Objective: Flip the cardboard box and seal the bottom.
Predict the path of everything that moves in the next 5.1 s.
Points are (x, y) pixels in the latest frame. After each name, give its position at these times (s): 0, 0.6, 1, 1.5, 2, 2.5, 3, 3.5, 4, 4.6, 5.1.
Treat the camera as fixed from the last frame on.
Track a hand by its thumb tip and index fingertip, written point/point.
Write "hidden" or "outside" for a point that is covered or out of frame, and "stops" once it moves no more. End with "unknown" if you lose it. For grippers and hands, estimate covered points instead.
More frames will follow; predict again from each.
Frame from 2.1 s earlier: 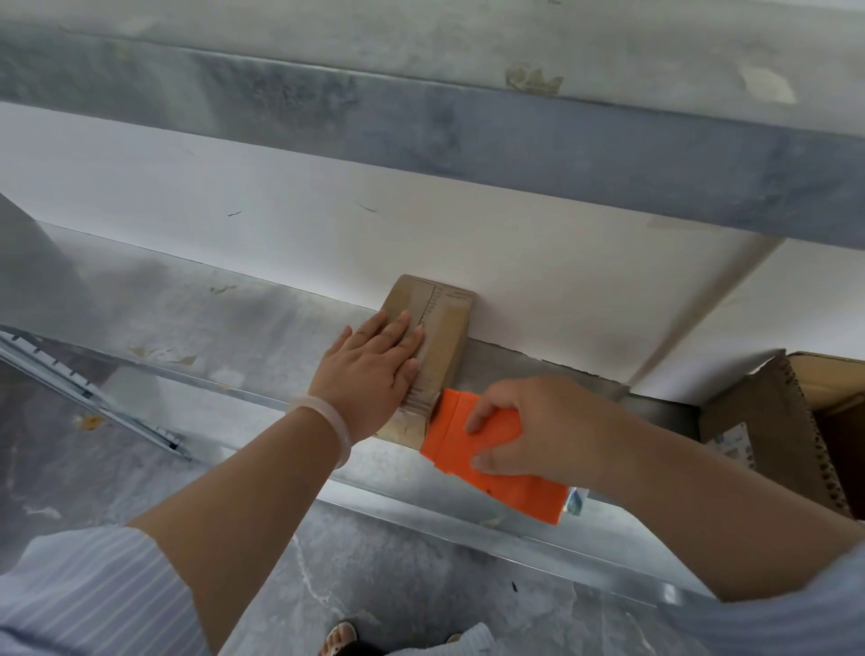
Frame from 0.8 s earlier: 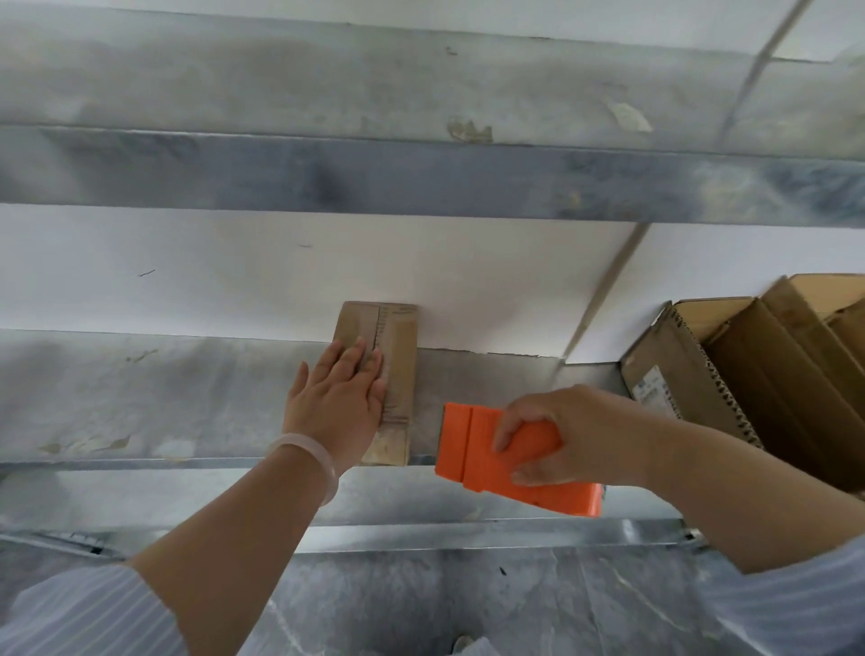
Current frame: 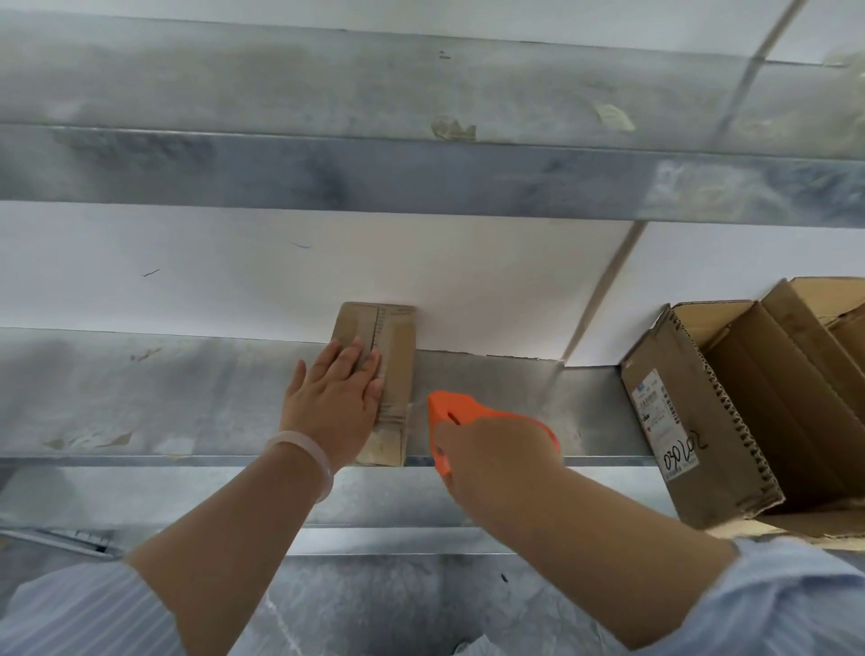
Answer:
orange tape dispenser: (489, 430) (529, 385) (494, 404) stops
left hand: (373, 374)/(374, 340) (373, 376)/(375, 343) (380, 373)/(374, 341) (363, 374)/(375, 343) (374, 391)/(376, 348) (362, 408)/(366, 388) (336, 412)/(346, 366) (315, 410)/(317, 363) (345, 390)/(335, 358) (319, 407)/(322, 358) (310, 396)/(335, 369)
right hand: (466, 455)/(450, 444) (563, 447)/(527, 425) (521, 487)/(483, 440) (419, 407)/(418, 409) (410, 410)/(406, 428) (392, 407)/(397, 377) (389, 417)/(401, 373) (396, 414)/(408, 383) (379, 397)/(388, 374) (390, 397)/(399, 372) (389, 404)/(402, 376)

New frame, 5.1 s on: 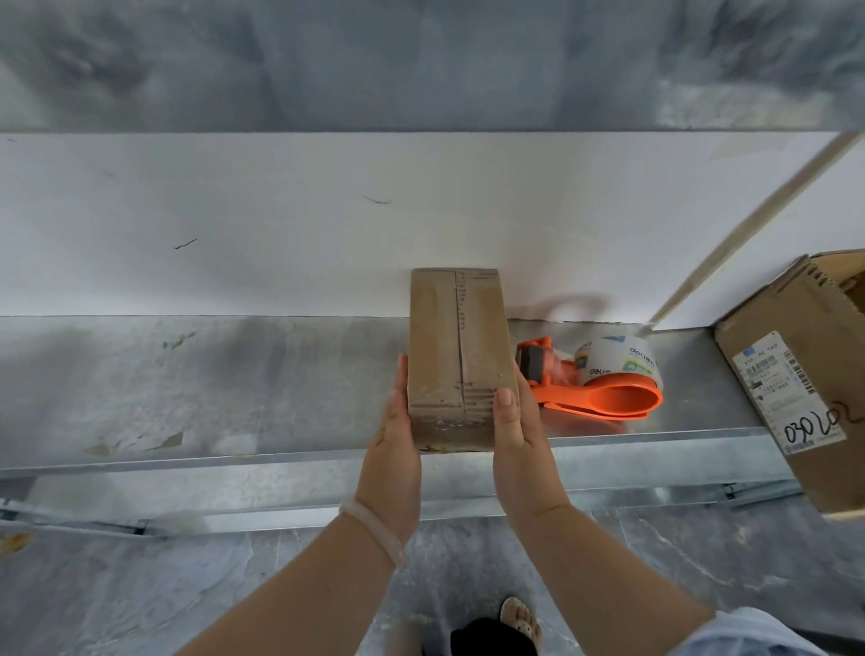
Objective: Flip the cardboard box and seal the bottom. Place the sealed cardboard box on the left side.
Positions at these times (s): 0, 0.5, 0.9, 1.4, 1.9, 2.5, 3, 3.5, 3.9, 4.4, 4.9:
small sealed cardboard box: (461, 357) (458, 356) (460, 356) (427, 377) (400, 385) (403, 382) (406, 384) (403, 392) (383, 405) (187, 421) outside
left hand: (400, 384)/(422, 350) (475, 392)/(473, 357) (467, 406)/(465, 364) (477, 451)/(462, 413) (344, 352)/(333, 308) (328, 335)/(343, 328) (369, 334)/(338, 322) (341, 324)/(332, 342) (347, 414)/(272, 323) (146, 467)/(20, 403) outside
right hand: (503, 391)/(497, 354) (470, 392)/(486, 338) (481, 391)/(504, 344) (493, 380)/(505, 357) (460, 369)/(491, 318) (471, 338)/(479, 302) (446, 338)/(480, 303) (464, 340)/(473, 325) (465, 351)/(464, 353) (312, 331)/(309, 307) (61, 377)/(55, 332)

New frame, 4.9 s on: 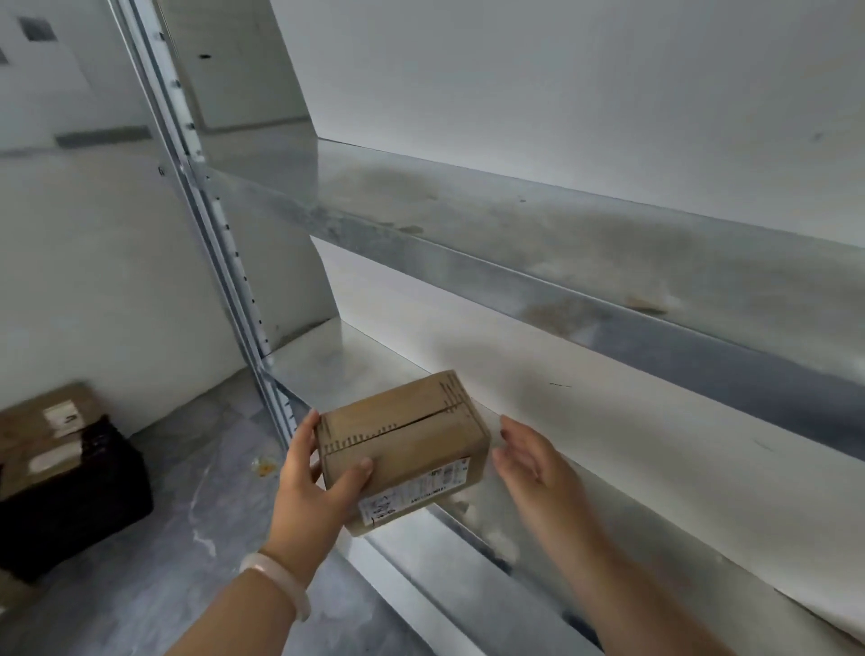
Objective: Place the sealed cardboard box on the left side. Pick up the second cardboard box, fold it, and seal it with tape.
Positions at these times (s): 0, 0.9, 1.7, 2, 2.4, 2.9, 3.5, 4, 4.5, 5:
small sealed cardboard box: (403, 450) (281, 336) (274, 305) (268, 308) hidden hidden hidden hidden hidden hidden
left hand: (365, 462)/(322, 410) (279, 356)/(253, 336) (275, 335)/(289, 326) (340, 346)/(366, 332) (497, 523)/(543, 493) outside unknown
right hand: (495, 449)/(497, 417) (301, 354)/(323, 338) (308, 341)/(335, 320) (341, 362)/(396, 350) (488, 569)/(605, 561) unknown

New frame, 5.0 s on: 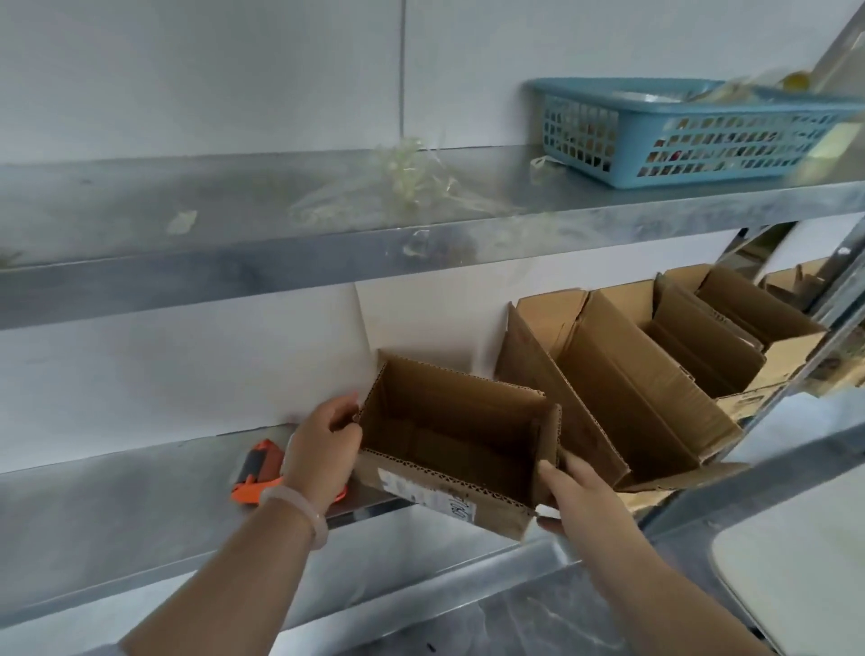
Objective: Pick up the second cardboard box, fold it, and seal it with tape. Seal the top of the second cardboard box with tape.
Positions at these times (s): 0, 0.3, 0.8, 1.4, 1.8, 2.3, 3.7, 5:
orange tape dispenser: (277, 471) (277, 471) (277, 471) (277, 471) (277, 471) (277, 471) (243, 474) (390, 381)
cardboard box with handwritten numbers on its label: (456, 444) (435, 425) (425, 424) (399, 427) (401, 432) (407, 433) (379, 452) (379, 452)
left hand: (352, 426)/(364, 394) (358, 432)/(370, 405) (359, 453)/(365, 423) (337, 433)/(325, 400) (339, 436)/(318, 375) (343, 433)/(346, 407) (260, 466)/(260, 461) (339, 398)/(361, 393)
right hand: (540, 454)/(537, 449) (492, 424)/(511, 397) (482, 453)/(486, 409) (453, 430)/(481, 359) (445, 430)/(460, 352) (459, 414)/(459, 381) (420, 435)/(412, 402) (430, 378)/(385, 389)

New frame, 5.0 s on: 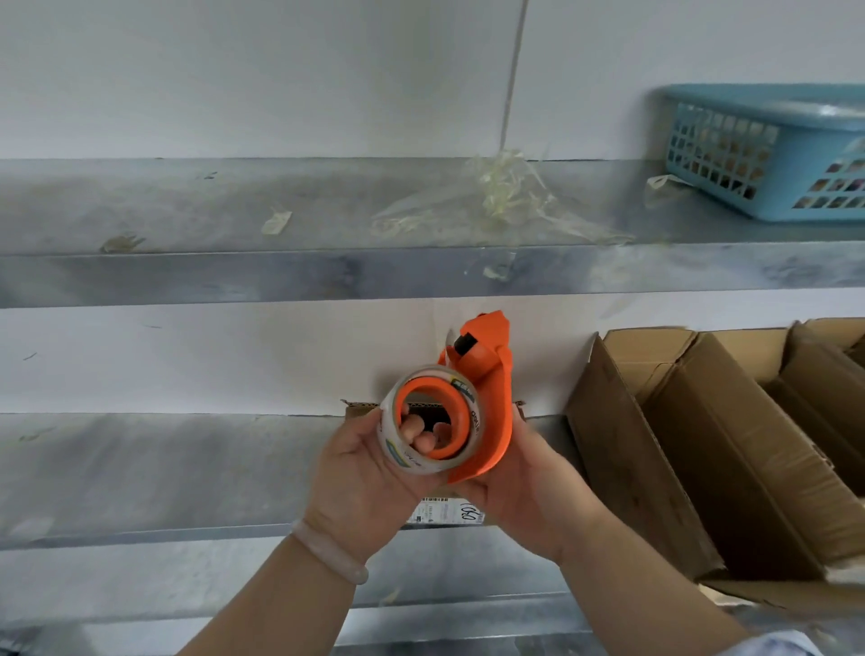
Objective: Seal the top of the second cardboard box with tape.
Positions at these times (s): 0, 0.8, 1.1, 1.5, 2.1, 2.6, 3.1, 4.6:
orange tape dispenser: (453, 403) (495, 461) (488, 488) (483, 456) (503, 440) (498, 442) (497, 443) (428, 424)
left hand: (397, 415)/(421, 412) (409, 400)/(449, 409) (437, 426)/(455, 435) (393, 394)/(405, 408) (363, 385)/(374, 387) (368, 397)/(377, 411) (369, 412)/(376, 417) (308, 437)/(321, 438)
right hand: (496, 405)/(447, 407) (522, 490)/(512, 398) (517, 515)/(492, 419) (519, 486)/(481, 396) (526, 465)/(498, 378) (516, 466)/(491, 383) (512, 463)/(491, 383) (439, 434)/(407, 386)

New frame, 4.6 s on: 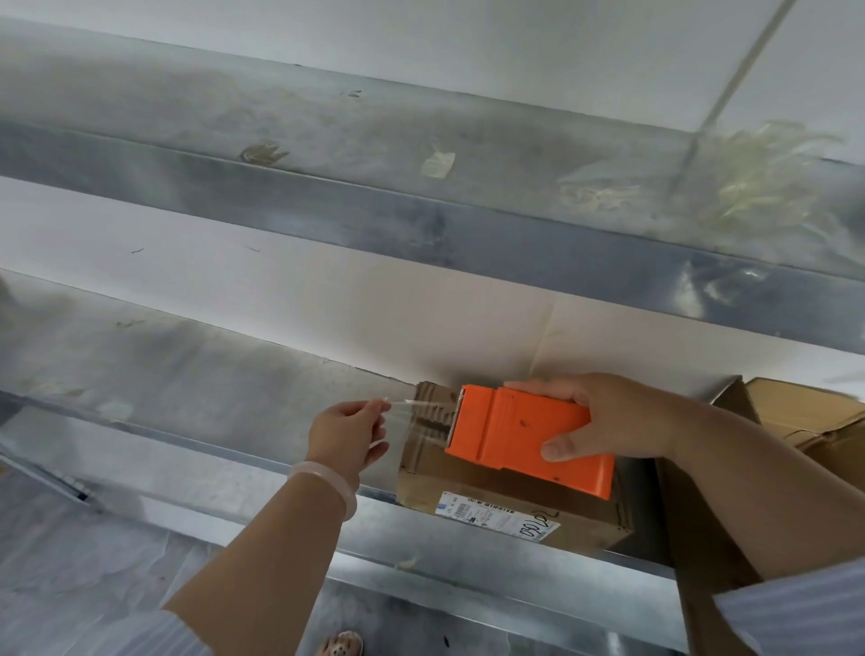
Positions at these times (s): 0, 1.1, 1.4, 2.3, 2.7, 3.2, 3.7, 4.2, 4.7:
orange tape dispenser: (528, 437) (524, 432) (527, 427) (590, 443) (591, 444) (535, 430) (597, 444) (621, 457) (618, 457)
cardboard box with handwritten numbers on its label: (511, 476) (511, 476) (511, 476) (522, 471) (521, 474) (470, 463) (462, 452) (467, 452) (460, 449)
left hand: (378, 402)/(391, 406) (424, 385)/(410, 371) (417, 388)/(416, 374) (441, 389)/(425, 355) (493, 487)/(480, 391) (436, 463)/(434, 386) (434, 458)/(438, 383) (442, 460)/(442, 381) (512, 496)/(501, 409)
right hand: (533, 449)/(505, 382) (519, 437)/(514, 383) (523, 425)/(516, 379) (584, 439)/(571, 393) (583, 441)/(571, 394) (530, 426)/(520, 379) (605, 450)/(586, 397) (630, 462)/(610, 407) (615, 457)/(610, 404)

